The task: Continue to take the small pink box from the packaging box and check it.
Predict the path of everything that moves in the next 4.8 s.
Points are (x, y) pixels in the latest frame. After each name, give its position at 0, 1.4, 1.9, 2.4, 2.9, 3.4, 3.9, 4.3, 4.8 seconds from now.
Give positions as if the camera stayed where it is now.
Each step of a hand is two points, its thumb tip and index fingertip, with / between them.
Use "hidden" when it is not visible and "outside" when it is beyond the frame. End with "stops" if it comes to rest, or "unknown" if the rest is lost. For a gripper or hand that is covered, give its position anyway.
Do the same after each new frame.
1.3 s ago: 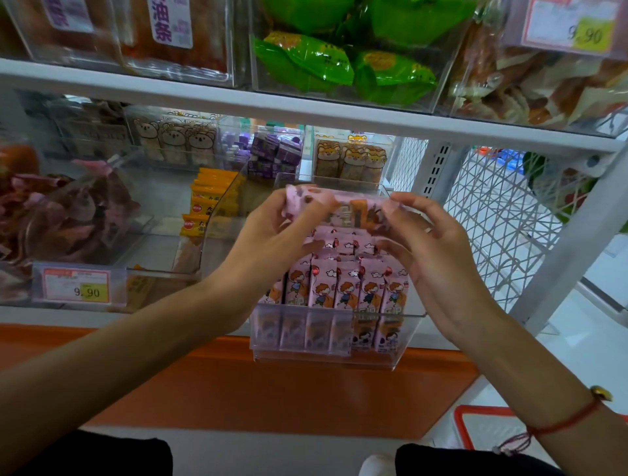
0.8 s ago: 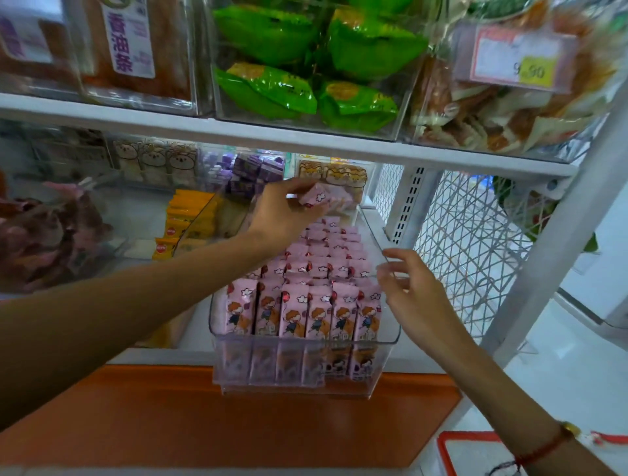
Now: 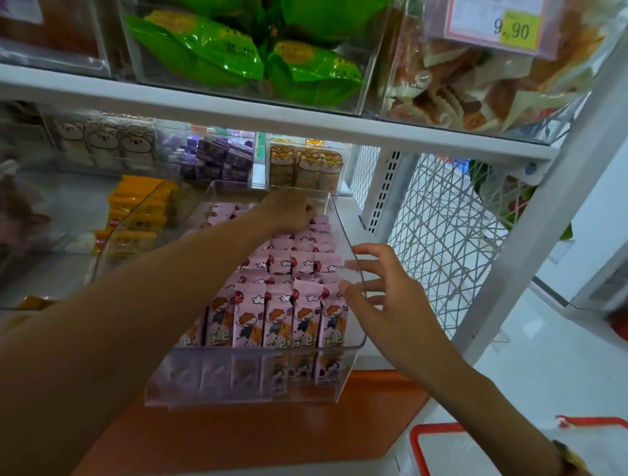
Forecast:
small pink snack packet: hidden (232, 208) (234, 226) (241, 225) (252, 226) (284, 232) (299, 200) (316, 202) hidden
left hand: (313, 207)/(307, 219) (254, 219)/(235, 192) (215, 186)/(232, 185) (236, 193)/(253, 174) (244, 216)/(233, 175) (251, 237)/(263, 213) (308, 201)/(285, 184) (323, 205)/(326, 177) (316, 213)/(301, 228)
right hand: (337, 276)/(348, 246) (217, 238)/(247, 203) (213, 278)/(238, 205) (223, 288)/(235, 228) (227, 284)/(271, 237) (317, 224)/(300, 228) (333, 255)/(348, 214) (340, 278)/(337, 236) (325, 275)/(338, 231)

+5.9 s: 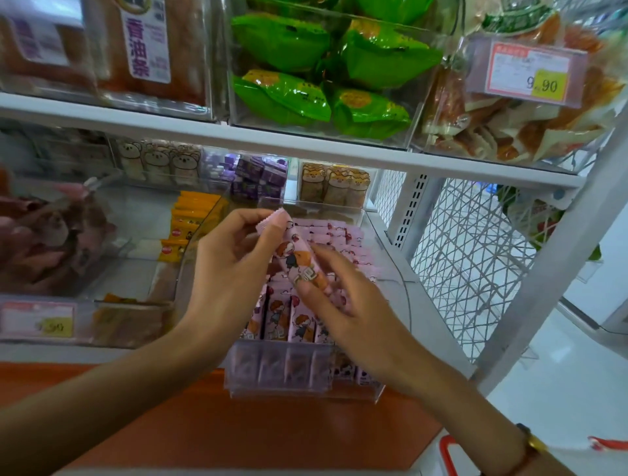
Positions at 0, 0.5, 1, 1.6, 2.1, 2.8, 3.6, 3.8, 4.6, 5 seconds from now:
small pink snack packet: (297, 255) (321, 244) (318, 229) (323, 272) (304, 256) (337, 236) (348, 225) (359, 219) hidden hidden
left hand: (281, 214)/(288, 214) (323, 284)/(315, 239) (315, 259)/(322, 221) (319, 256)/(328, 266) (293, 262)/(308, 226) (317, 264)/(314, 213) (346, 227)/(349, 202) (355, 211)/(342, 207) (365, 229)/(358, 233) (371, 232)/(365, 233)
right hand: (294, 283)/(295, 239) (305, 247)/(305, 241) (309, 242)/(327, 219) (327, 238)/(324, 235) (300, 282)/(309, 250) (377, 225)/(369, 221) (387, 284)/(388, 260) (387, 293)/(391, 263) (387, 301)/(391, 268) (390, 292)/(392, 265)

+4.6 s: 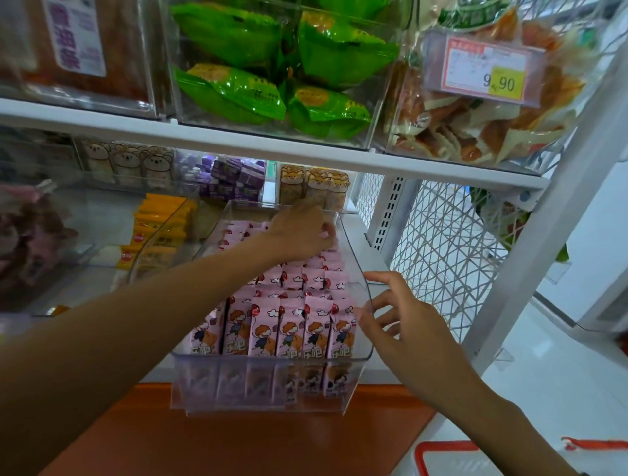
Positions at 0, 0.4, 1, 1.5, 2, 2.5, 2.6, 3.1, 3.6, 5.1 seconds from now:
small pink snack packet: hidden hidden (240, 245) (259, 239) (263, 246) (256, 248) (252, 253) (258, 228) (286, 233) hidden
left hand: (336, 232)/(329, 235) (341, 235)/(336, 235) (212, 202)/(225, 200) (272, 282)/(260, 222) (267, 271)/(268, 230) (234, 214)/(237, 204) (236, 214)/(239, 208) (252, 238)/(254, 220) (251, 243)/(255, 207) (329, 246)/(323, 257)
right hand: (351, 308)/(355, 272) (352, 298)/(357, 270) (233, 263)/(240, 226) (270, 241)/(258, 221) (255, 267)/(270, 230) (271, 249)/(258, 234) (269, 264)/(254, 241) (248, 288)/(274, 230) (314, 249)/(320, 223) (362, 285)/(355, 269)

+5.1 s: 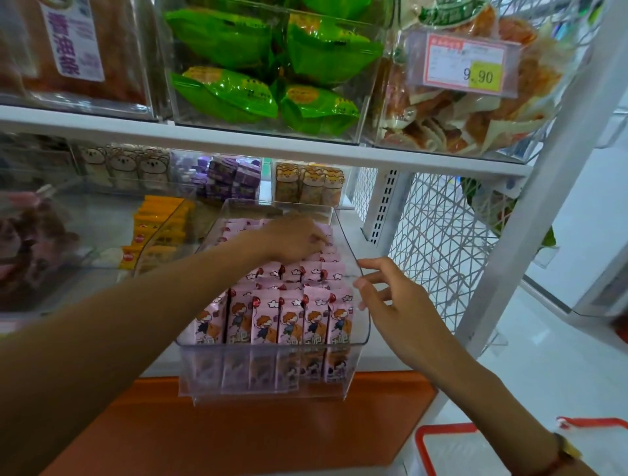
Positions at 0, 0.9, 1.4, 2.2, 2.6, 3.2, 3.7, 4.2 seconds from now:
small pink snack packet: hidden (275, 233) (251, 253) (264, 248) (271, 264) (251, 241) (251, 239) (282, 235)
left hand: (325, 240)/(320, 251) (260, 192)/(261, 195) (205, 218)/(208, 201) (256, 257)/(273, 227) (267, 265)/(277, 253) (257, 268)/(265, 230) (233, 236)/(233, 197) (255, 247)/(257, 215)
right hand: (357, 274)/(351, 260) (324, 243)/(321, 217) (255, 253)/(241, 244) (271, 244)/(274, 222) (279, 249)/(276, 240) (257, 269)/(271, 215) (278, 249)/(262, 235) (323, 224)/(332, 205)

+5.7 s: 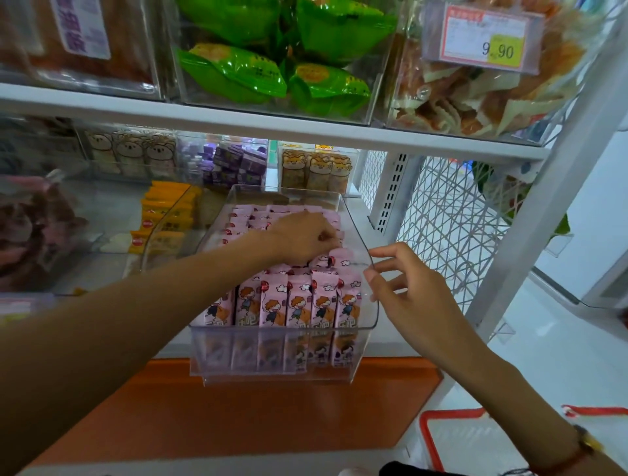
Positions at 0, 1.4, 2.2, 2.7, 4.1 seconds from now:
small pink snack packet: hidden (262, 235) (290, 237) (279, 223) (377, 212)
left hand: (340, 241)/(330, 254) (236, 208)/(240, 187) (279, 220)/(294, 238) (280, 250)/(286, 206) (340, 265)/(328, 274)
right hand: (365, 267)/(364, 254) (256, 234)/(254, 225) (308, 213)/(288, 198) (277, 256)/(286, 211) (369, 214)/(398, 188)

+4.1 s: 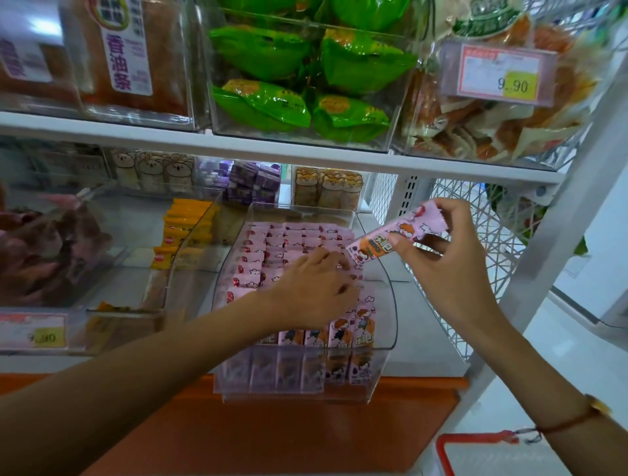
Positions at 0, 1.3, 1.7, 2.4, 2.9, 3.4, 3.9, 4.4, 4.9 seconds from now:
small pink snack packet: hidden hidden (361, 266) (313, 229) (310, 233) (314, 267) (314, 239) (336, 240) (429, 249)
left hand: (357, 284)/(345, 292) (360, 280)/(356, 278) (355, 235)/(356, 240) (326, 259)/(301, 216) (307, 252)/(321, 224) (308, 252)/(317, 269) (312, 256)/(312, 215) (329, 263)/(320, 229) (377, 312)/(362, 280)
right hand: (387, 236)/(417, 212) (371, 252)/(364, 236) (378, 254)/(377, 229) (302, 235)/(318, 229) (312, 244)/(307, 212) (310, 240)/(314, 241) (301, 242)/(310, 222) (343, 244)/(347, 218) (437, 245)/(448, 233)

